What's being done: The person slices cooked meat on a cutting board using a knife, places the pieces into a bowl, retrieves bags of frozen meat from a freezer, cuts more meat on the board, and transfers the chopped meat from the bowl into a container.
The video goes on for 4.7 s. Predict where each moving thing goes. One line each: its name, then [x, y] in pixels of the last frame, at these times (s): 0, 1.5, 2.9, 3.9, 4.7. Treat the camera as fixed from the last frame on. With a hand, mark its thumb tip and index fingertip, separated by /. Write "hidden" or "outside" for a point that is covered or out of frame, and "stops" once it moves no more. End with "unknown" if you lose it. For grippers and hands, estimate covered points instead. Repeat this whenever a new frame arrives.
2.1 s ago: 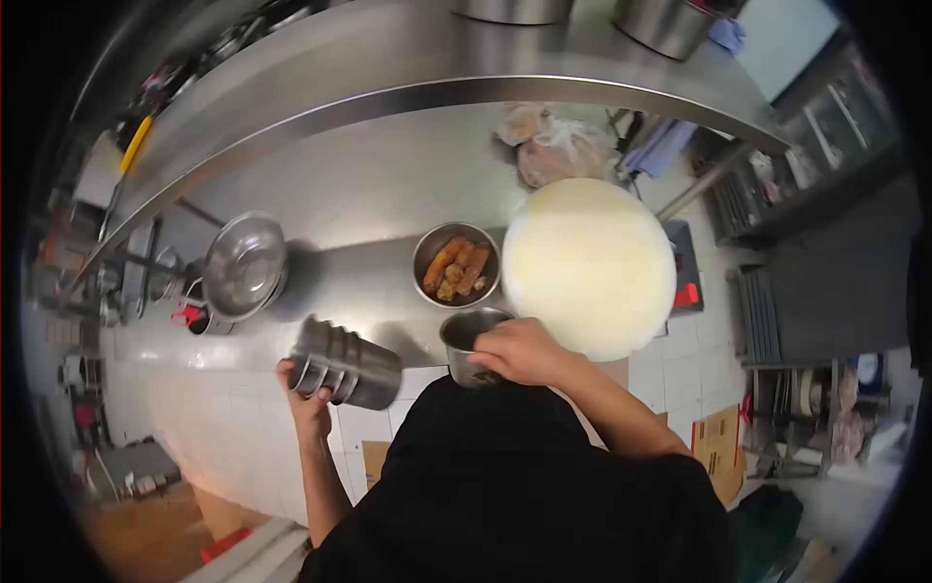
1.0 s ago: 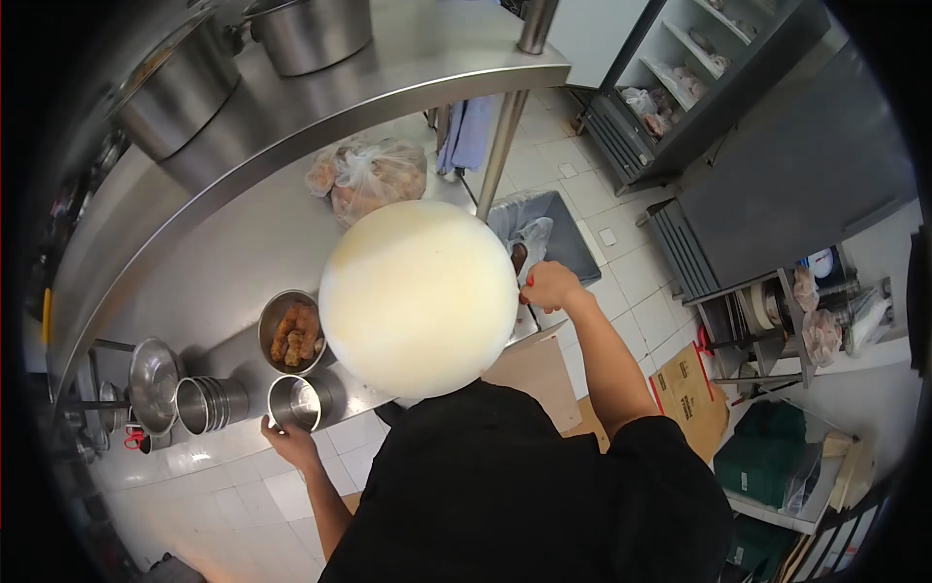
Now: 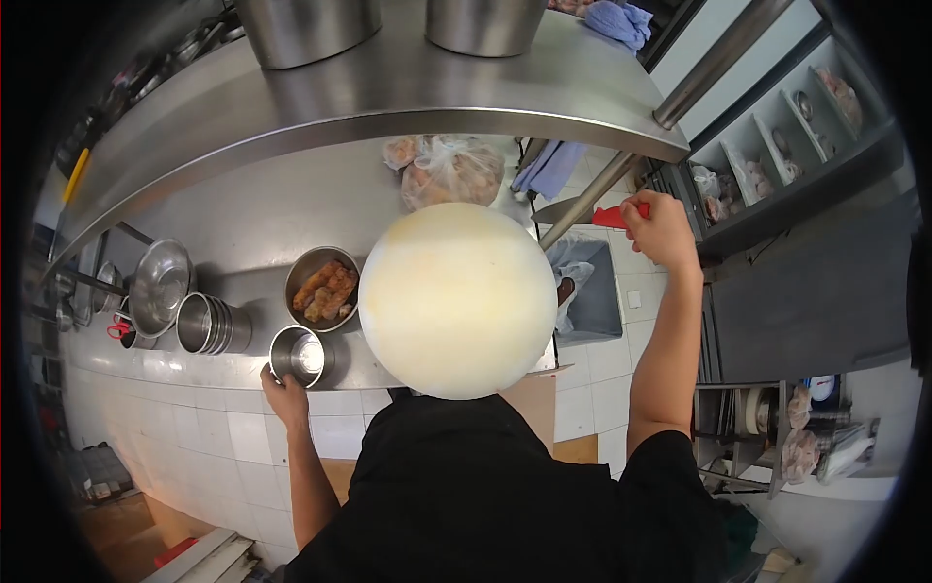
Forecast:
single steel cup: [301, 357] [283, 343] stops
red-handled scraper: [591, 214] [544, 224] stops
wooden-handled knife: [564, 291] [607, 295] [449, 326] [432, 311] [428, 307]
browned strip of cooked meat: [313, 286] [319, 281] [427, 314] stops
left hand: [284, 375]/[271, 363] [319, 279]/[315, 275] [422, 318]/[415, 294] [417, 314]/[410, 284] [415, 320]/[407, 289]
right hand: [629, 205]/[627, 211] [660, 328]/[659, 317] [484, 378]/[488, 362] [465, 349]/[478, 345] [448, 364]/[461, 358]

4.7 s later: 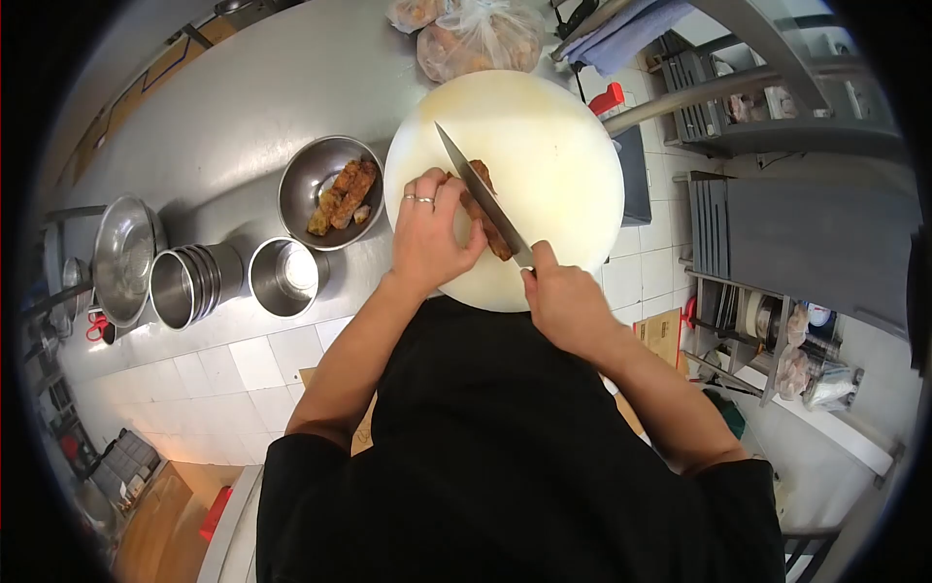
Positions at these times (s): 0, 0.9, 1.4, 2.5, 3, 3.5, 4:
wooden-handled knife: [491, 206] [593, 234] [538, 230] [512, 215] [501, 225] [503, 211] [475, 236]
browned strip of cooked meat: [486, 217] [490, 212] [496, 208] [489, 212] [494, 202] [486, 206] [502, 195]
left hand: [473, 222]/[463, 183] [508, 235]/[486, 218] [495, 236]/[499, 215] [481, 242]/[482, 221] [471, 238]/[472, 220] [471, 245]/[469, 226] [458, 254]/[455, 234]
right hand: [526, 280]/[540, 271] [621, 288]/[628, 274] [595, 269]/[596, 259] [565, 260]/[568, 248] [566, 262]/[563, 246] [548, 249]/[550, 220] [536, 273]/[537, 257]

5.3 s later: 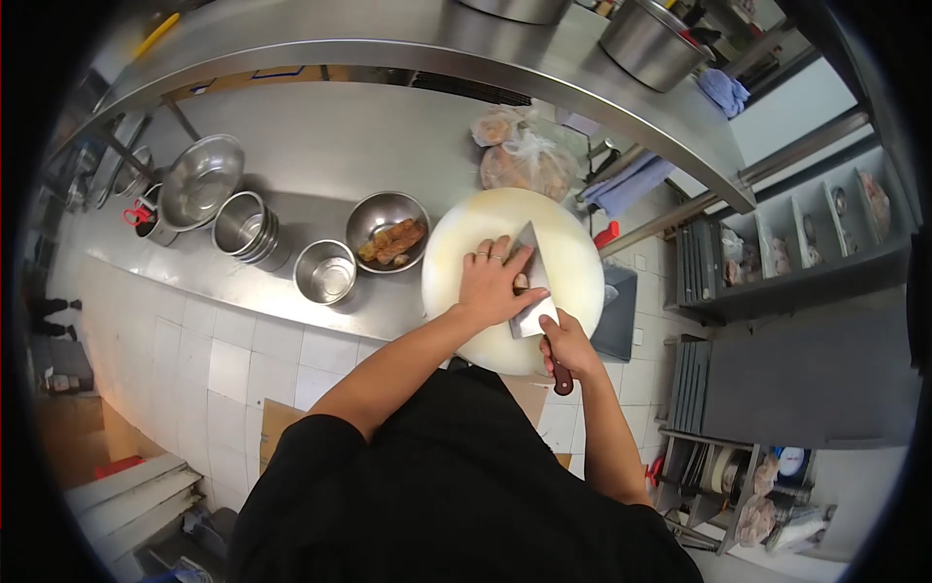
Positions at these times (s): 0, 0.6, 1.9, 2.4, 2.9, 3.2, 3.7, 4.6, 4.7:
wooden-handled knife: [534, 296] [373, 265] [534, 292] [517, 278] [503, 272] [515, 274] [539, 299] [531, 302] [536, 293]
browned strip of cooked meat: [517, 278] hidden [328, 275] stops
reddish-brown strip of cooked meat: [400, 242] [400, 242] [507, 293] [502, 291] [504, 288] [504, 295] [519, 304] [505, 309] [506, 308]
left hand: [539, 292]/[528, 246] [337, 247]/[323, 233] [497, 279]/[497, 270] [491, 277]/[494, 269] [493, 279]/[494, 270] [490, 283]/[494, 271] [512, 316]/[510, 296] [504, 316]/[510, 297] [500, 318]/[507, 298]
right hand: [542, 315]/[539, 324] [386, 288]/[396, 293] [567, 334]/[572, 330] [558, 310]/[561, 308] [526, 313]/[533, 310] [531, 313]/[543, 316] [556, 354]/[561, 348] [556, 339]/[560, 333] [557, 333]/[563, 328]

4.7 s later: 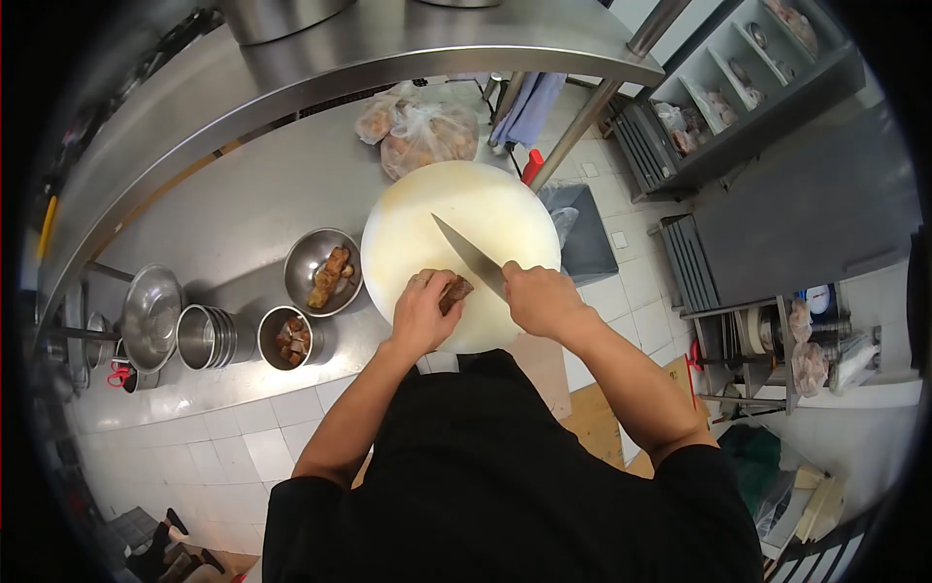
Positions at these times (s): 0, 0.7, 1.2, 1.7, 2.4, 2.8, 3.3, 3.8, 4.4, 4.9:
wooden-handled knife: [478, 264] [461, 269] [465, 274] [461, 286] [444, 269] [332, 281] [445, 235] [446, 241] [458, 227] [489, 237]
reddish-brown strip of cooked meat: [454, 293] [452, 292] [443, 300] [477, 268] [438, 263] hidden hidden hidden hidden hidden
left hand: [455, 303]/[453, 282] [450, 302]/[448, 282] [443, 308]/[436, 290] [440, 306]/[438, 291] [446, 257]/[436, 242] [302, 295]/[293, 292] [295, 304]/[295, 297] [293, 293]/[287, 295] [366, 327]/[363, 318] [379, 303]/[367, 279]
right hand: [516, 292]/[520, 284] [504, 301]/[510, 290] [506, 305]/[506, 291] [498, 311]/[503, 304] [454, 297]/[454, 297] [355, 310]/[364, 308] [449, 260]/[449, 262] [450, 268]/[447, 264] [469, 269]/[471, 245] [495, 283]/[500, 249]

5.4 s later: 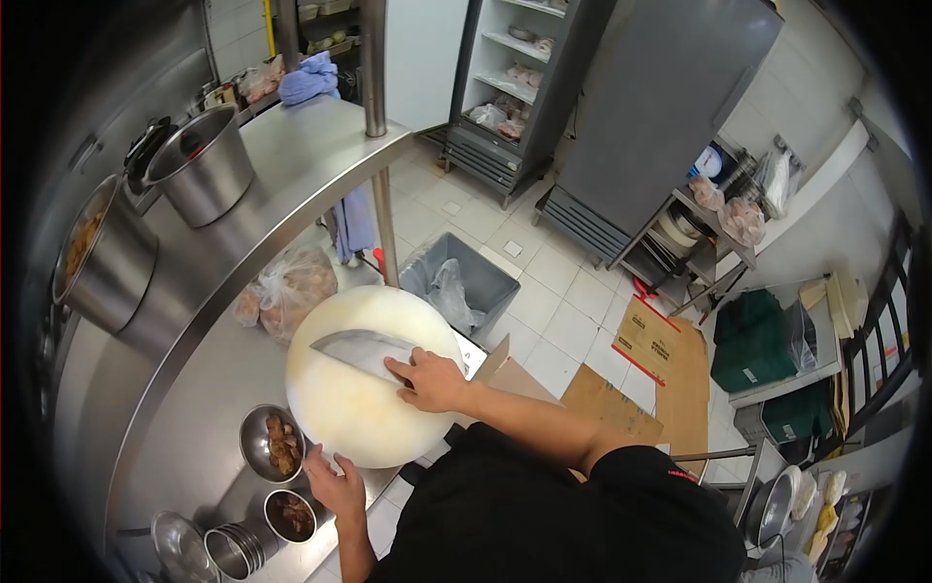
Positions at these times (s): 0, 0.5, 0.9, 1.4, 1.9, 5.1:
wooden-handled knife: [373, 356] [414, 337] [414, 337] hidden hidden hidden
left hand: [334, 458]/[316, 446] [411, 276]/[380, 257] [381, 191]/[364, 203] [358, 202]/[349, 225] [474, 137]/[453, 123] [389, 50]/[382, 50]
right hand: [404, 392]/[391, 363] [571, 309]/[566, 301] [632, 299]/[627, 299] [619, 228]/[616, 231] [613, 218]/[614, 222] [497, 94]/[512, 95]

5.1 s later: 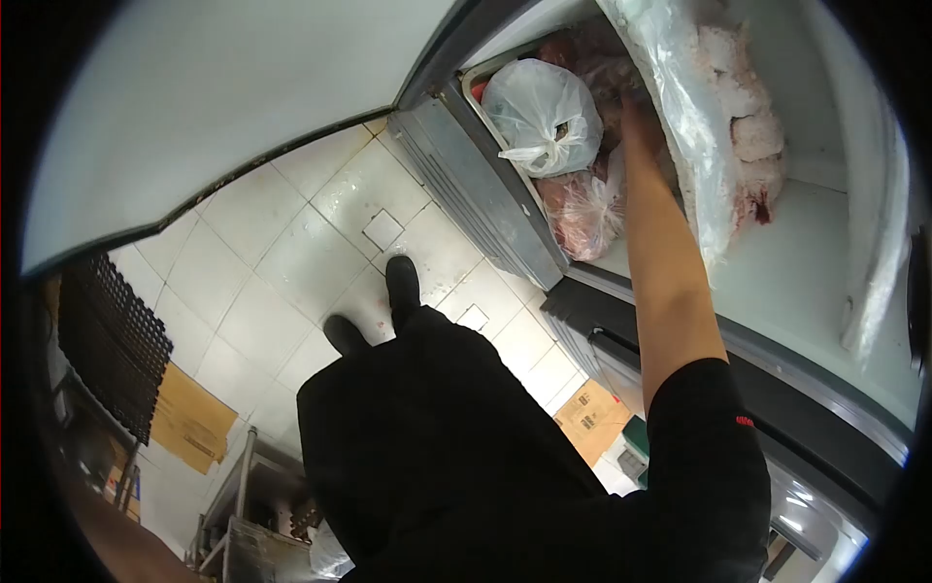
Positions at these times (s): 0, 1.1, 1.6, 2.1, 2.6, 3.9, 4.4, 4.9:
clear bag of frozen red meat: [561, 52] [561, 52] [590, 60] [605, 67] [599, 95] [589, 110] [568, 108] [594, 160]
right hand: [616, 80]/[651, 94] [624, 113]/[637, 102] [637, 49]/[665, 40] [623, 111]/[635, 97] [568, 155]/[570, 144] [627, 157]/[646, 155] [589, 150]/[598, 144] [660, 214]/[667, 218]

